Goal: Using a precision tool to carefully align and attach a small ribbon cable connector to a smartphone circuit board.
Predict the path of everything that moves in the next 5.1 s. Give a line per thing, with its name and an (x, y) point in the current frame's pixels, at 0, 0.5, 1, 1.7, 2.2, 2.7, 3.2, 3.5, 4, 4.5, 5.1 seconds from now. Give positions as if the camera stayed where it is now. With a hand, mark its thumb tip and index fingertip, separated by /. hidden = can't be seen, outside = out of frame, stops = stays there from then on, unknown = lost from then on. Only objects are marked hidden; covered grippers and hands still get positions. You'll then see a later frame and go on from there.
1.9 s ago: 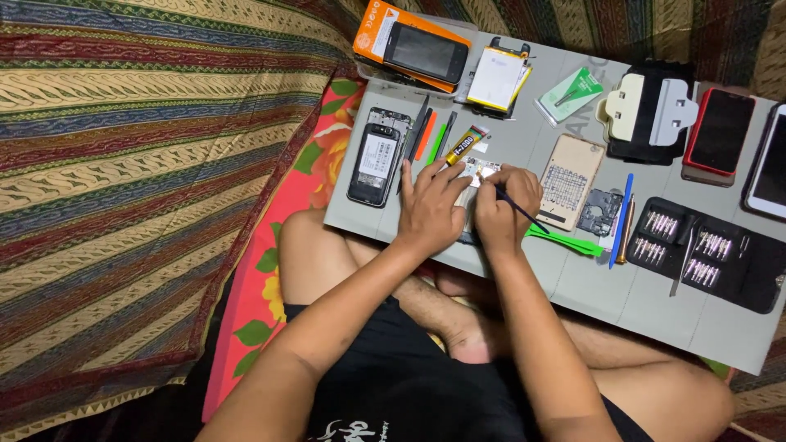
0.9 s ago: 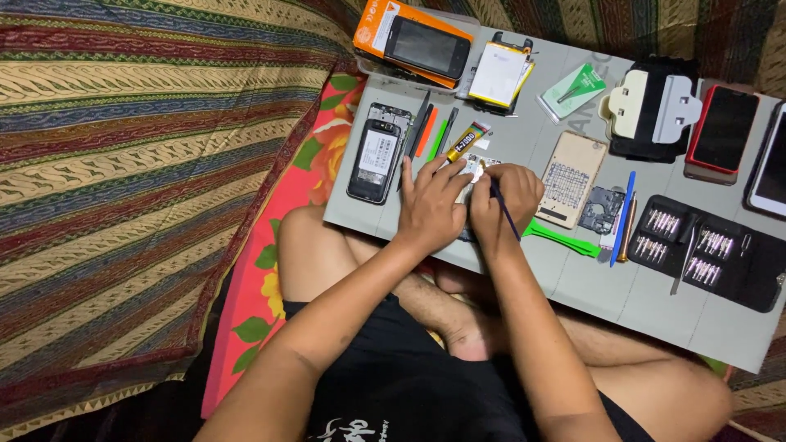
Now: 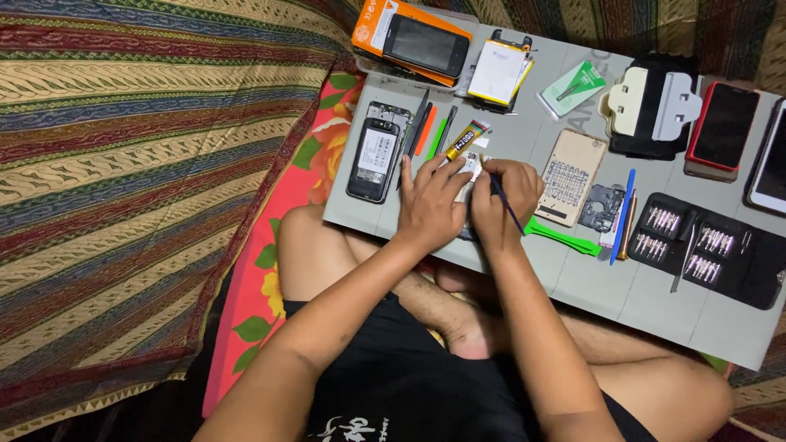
thin black precision tool: (504, 199) (506, 199) (503, 200) (505, 206) (504, 203) (506, 206) (583, 183) (556, 138) (556, 126) (546, 129) (541, 129)
left hand: (453, 199)/(471, 175) (453, 199)/(465, 177) (450, 198)/(460, 166) (448, 196)/(459, 167) (448, 172)/(443, 156) (449, 178)/(445, 167) (441, 177)/(440, 168) (438, 205)/(437, 194) (481, 219)/(470, 183) (487, 228)/(472, 177) (487, 227)/(472, 181)
right hand: (485, 170)/(486, 172) (485, 170)/(486, 174) (474, 174)/(477, 174) (477, 173)/(478, 175) (477, 170)/(480, 172) (484, 164)/(488, 168) (571, 155)/(590, 151) (544, 187)/(556, 153) (523, 146)/(519, 145) (503, 141)/(510, 137) (506, 142)/(509, 141)

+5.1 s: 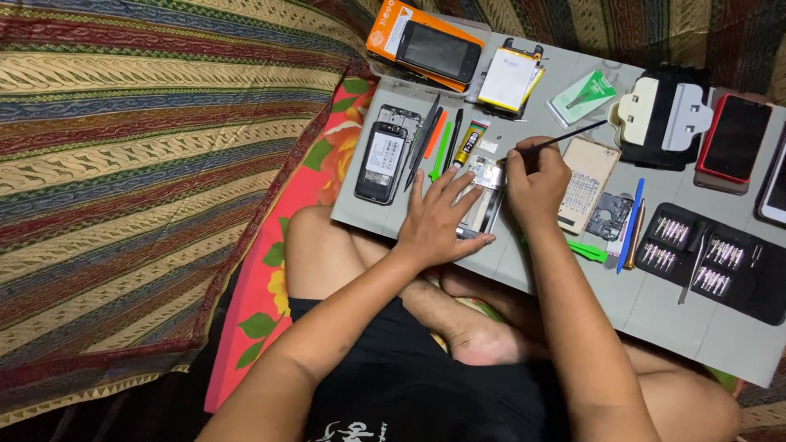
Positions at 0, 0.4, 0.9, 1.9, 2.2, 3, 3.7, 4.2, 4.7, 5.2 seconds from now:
right hand: (517, 151)/(520, 150) (512, 153)/(514, 151) (512, 153)/(513, 150) (512, 153)/(515, 151) (513, 154)/(513, 153) (511, 155)/(508, 157) (518, 153)/(517, 156) (513, 154)/(512, 162) (504, 156)/(507, 160) (516, 155)/(515, 158)

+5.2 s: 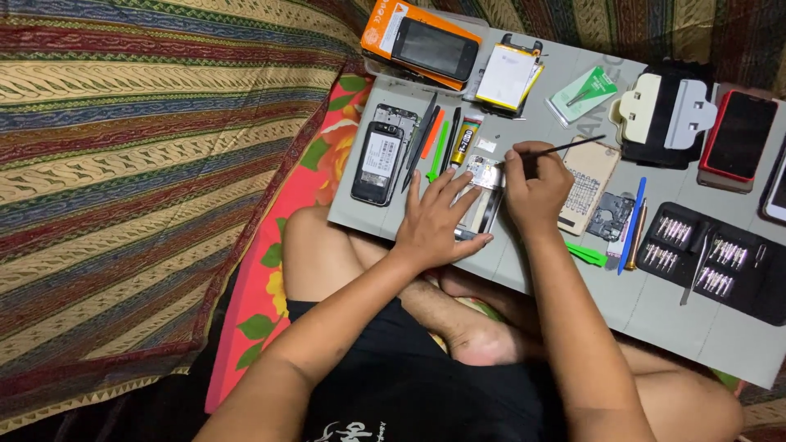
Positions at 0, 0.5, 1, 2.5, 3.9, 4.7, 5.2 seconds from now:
right hand: (515, 154)/(513, 157) (514, 155)/(513, 158) (500, 156)/(502, 157) (509, 152)/(508, 157) (498, 159)/(501, 156) (504, 158)/(504, 156) (509, 159)/(509, 155)

